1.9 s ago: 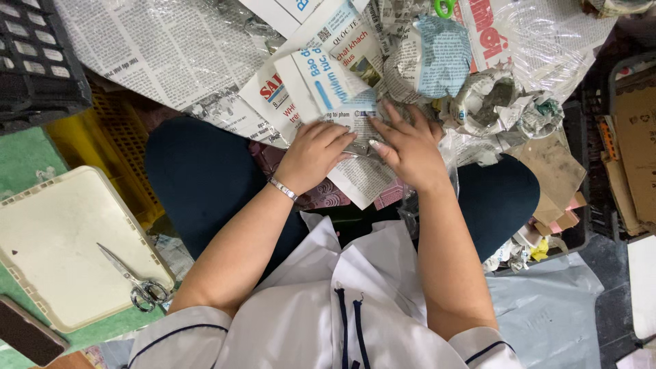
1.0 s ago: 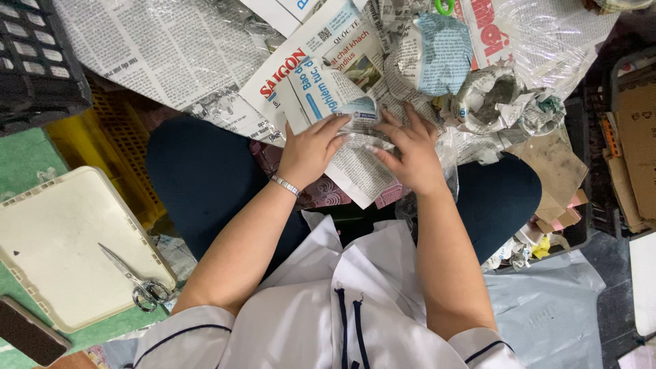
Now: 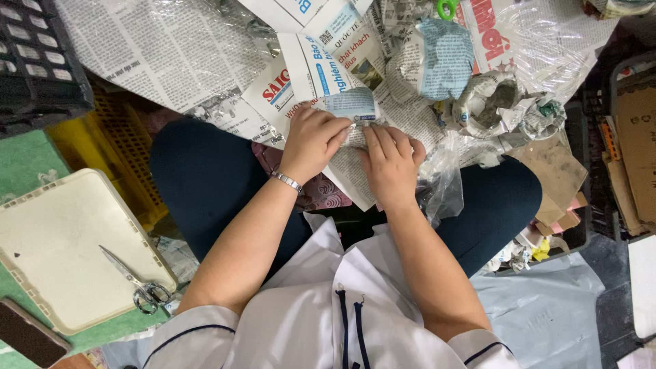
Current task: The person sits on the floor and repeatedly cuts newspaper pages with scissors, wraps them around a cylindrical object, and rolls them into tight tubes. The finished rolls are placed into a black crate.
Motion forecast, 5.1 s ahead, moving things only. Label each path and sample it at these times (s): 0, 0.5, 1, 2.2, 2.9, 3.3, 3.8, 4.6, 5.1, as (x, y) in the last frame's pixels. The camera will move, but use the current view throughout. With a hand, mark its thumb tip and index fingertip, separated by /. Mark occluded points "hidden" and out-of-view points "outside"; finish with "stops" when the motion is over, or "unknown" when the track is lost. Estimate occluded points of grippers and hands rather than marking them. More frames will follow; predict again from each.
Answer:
newspaper roll with blue print: (340, 100) (344, 101) (335, 112) (340, 89) (338, 94) (334, 97) (337, 105) (339, 118) (339, 118)
left hand: (345, 131)/(347, 124) (348, 147)/(346, 122) (346, 153)/(346, 135) (345, 148)/(342, 127) (342, 138)/(340, 124) (341, 155)/(346, 133) (338, 141)/(341, 125) (336, 144)/(333, 131) (336, 137)/(329, 134)
right hand: (362, 153)/(367, 128) (360, 148)/(364, 122) (361, 155)/(358, 132) (361, 134)/(360, 123) (363, 149)/(358, 124) (364, 150)/(358, 130) (360, 154)/(362, 122) (359, 160)/(360, 126) (358, 161)/(365, 127)

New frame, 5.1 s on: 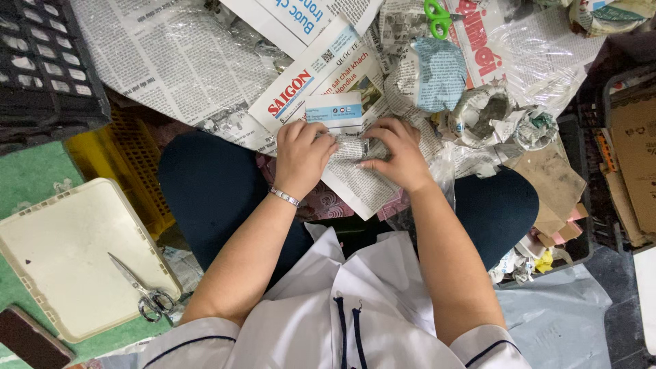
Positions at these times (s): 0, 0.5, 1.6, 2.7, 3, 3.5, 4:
newspaper roll with blue print: (340, 129) (341, 136) (342, 135) (319, 163) (323, 189) (346, 220) (358, 253)
left hand: (337, 147)/(330, 144) (335, 166)/(331, 146) (321, 140)/(331, 126) (343, 164)/(295, 125) (350, 187)/(333, 169) (380, 229)/(365, 208) (374, 281)/(378, 252)
right hand: (359, 170)/(365, 137) (358, 161)/(366, 135) (351, 162)/(359, 128) (341, 185)/(350, 165) (343, 211)/(354, 183) (341, 246)/(329, 220) (346, 315)/(344, 299)

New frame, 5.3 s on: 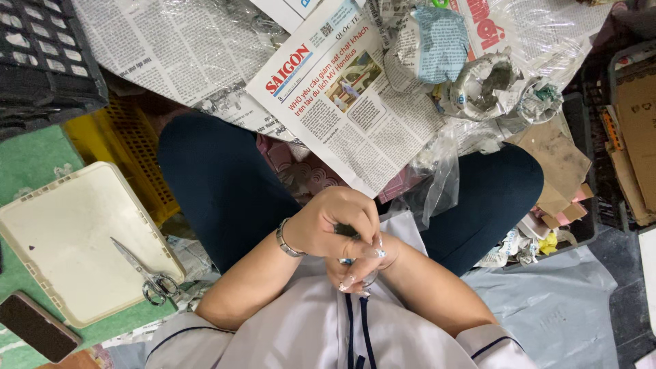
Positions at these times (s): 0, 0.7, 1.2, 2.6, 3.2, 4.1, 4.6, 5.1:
newspaper roll with blue print: (357, 246) (313, 198) (300, 125) outside (231, 20) stops
Sai Gon newspaper page: (346, 94) (346, 94) (346, 94) (349, 100) (349, 107) (348, 113) (348, 112) (346, 99)
green-handled scissors: (441, 3) (441, 3) (441, 3) (441, 3) (441, 3) (435, 2) (435, 0) (358, 183)
left hand: (372, 254)/(366, 246) (316, 167)/(310, 177) (304, 143)/(295, 123) (246, 14)/(237, 2) (297, 99)/(273, 70) (348, 172)/(340, 178) (352, 189)/(344, 185) (335, 186)/(364, 154)
right hand: (345, 285)/(348, 279) (319, 205)/(314, 195) (317, 151)/(324, 125) (358, 172)/(367, 136) (367, 166)/(379, 129) (423, 18)/outside (431, 15)/(439, 15) (369, 199)/(378, 193)

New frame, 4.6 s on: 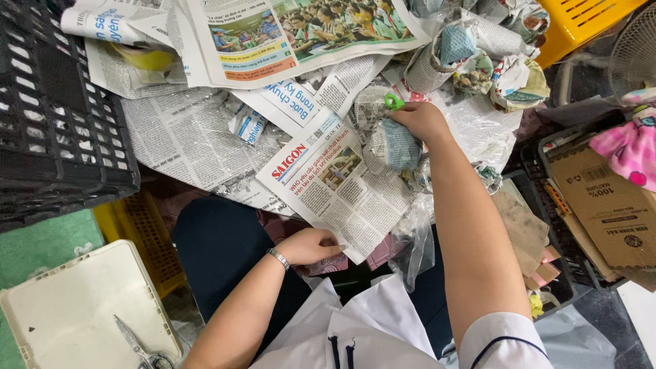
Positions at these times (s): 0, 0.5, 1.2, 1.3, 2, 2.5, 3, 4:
Sai Gon newspaper page: (334, 184) (332, 174) (332, 174) (332, 174) (322, 159) stops
green-handled scissors: (394, 103) (345, 240) (355, 264) (370, 263) (366, 279) (344, 259) (337, 251) (337, 246)
left hand: (342, 250)/(335, 248) (326, 245)/(350, 218) (338, 264)/(328, 237) (325, 258)/(322, 244) (295, 220)/(299, 230) (305, 224)/(312, 231) (301, 221)/(307, 230) (316, 223)/(322, 229)
right hand: (392, 112)/(399, 111) (357, 256)/(363, 250) (363, 276)/(364, 262) (376, 275)/(377, 261) (366, 303)/(362, 292) (345, 274)/(342, 278) (335, 262)/(336, 269) (338, 257)/(334, 265)

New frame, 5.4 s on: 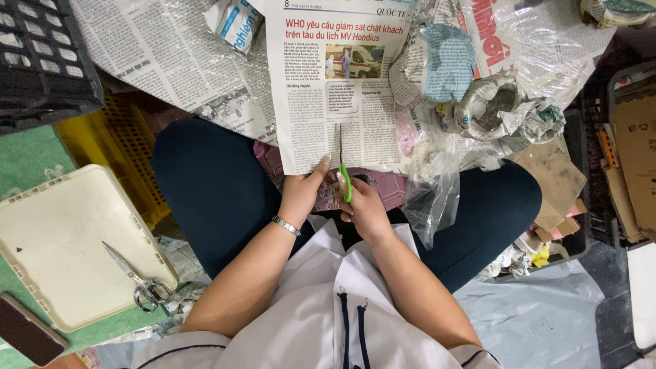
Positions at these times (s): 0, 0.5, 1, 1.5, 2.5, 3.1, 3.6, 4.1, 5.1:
Sai Gon newspaper page: (340, 76) (339, 77) (338, 78) (337, 75) (337, 71) (337, 74) (332, 78) (332, 82) (327, 95)
green-handled scissors: (343, 172) (345, 160) (345, 152) (361, 181) (347, 135) (349, 114) (349, 99) (351, 80) (359, 39)
left hand: (326, 161)/(326, 153) (325, 162)/(329, 156) (326, 164)/(330, 168) (326, 161)/(328, 172) (328, 164)/(332, 175) (331, 167)/(334, 179) (332, 169)/(334, 182) (334, 173)/(335, 185) (336, 180)/(339, 186)
right hand: (342, 180)/(337, 187) (345, 169)/(340, 176) (345, 162)/(340, 172) (361, 189)/(355, 206) (344, 143)/(337, 146) (344, 124)/(339, 127) (341, 108)/(339, 117) (346, 90)/(343, 99) (354, 51)/(353, 62)

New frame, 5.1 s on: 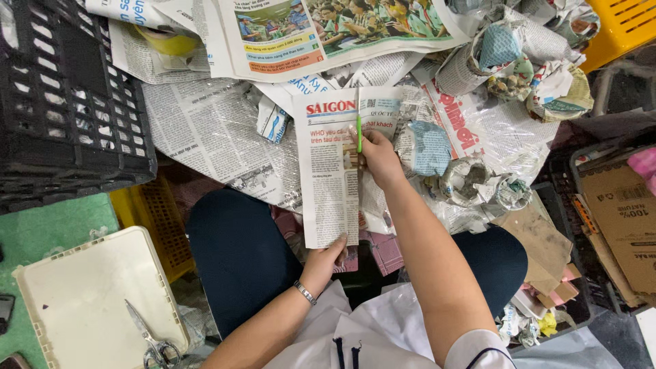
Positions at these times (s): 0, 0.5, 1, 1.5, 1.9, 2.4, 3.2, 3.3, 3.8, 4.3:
Sai Gon newspaper page: (334, 166) (321, 202) (320, 199) (348, 231) (347, 238) (337, 216) (334, 186) (308, 191) (315, 178) (308, 181)
green-handled scissors: (359, 125) (360, 174) (350, 182) hidden hidden hidden hidden hidden hidden hidden
small clear glass cylinder: hidden hidden hidden hidden hidden (186, 113) (281, 185) (292, 194) (348, 236) (353, 203)
left hand: (344, 237)/(346, 243) (338, 265)/(340, 269) (347, 263)/(349, 267) (253, 123)/(252, 118) (252, 67)/(236, 65) (199, 109)/(186, 101) (393, 303)/(406, 283) (376, 256)/(376, 234) (344, 244)/(347, 227) (349, 220)/(355, 209)
right hand: (355, 134)/(354, 142) (358, 192)/(378, 171) (348, 213)/(361, 193) (371, 251)/(371, 226) (372, 259)/(371, 242) (361, 236)/(363, 231) (364, 225)/(363, 207) (368, 211)/(369, 197) (371, 192)/(372, 195) (364, 193)/(370, 192)

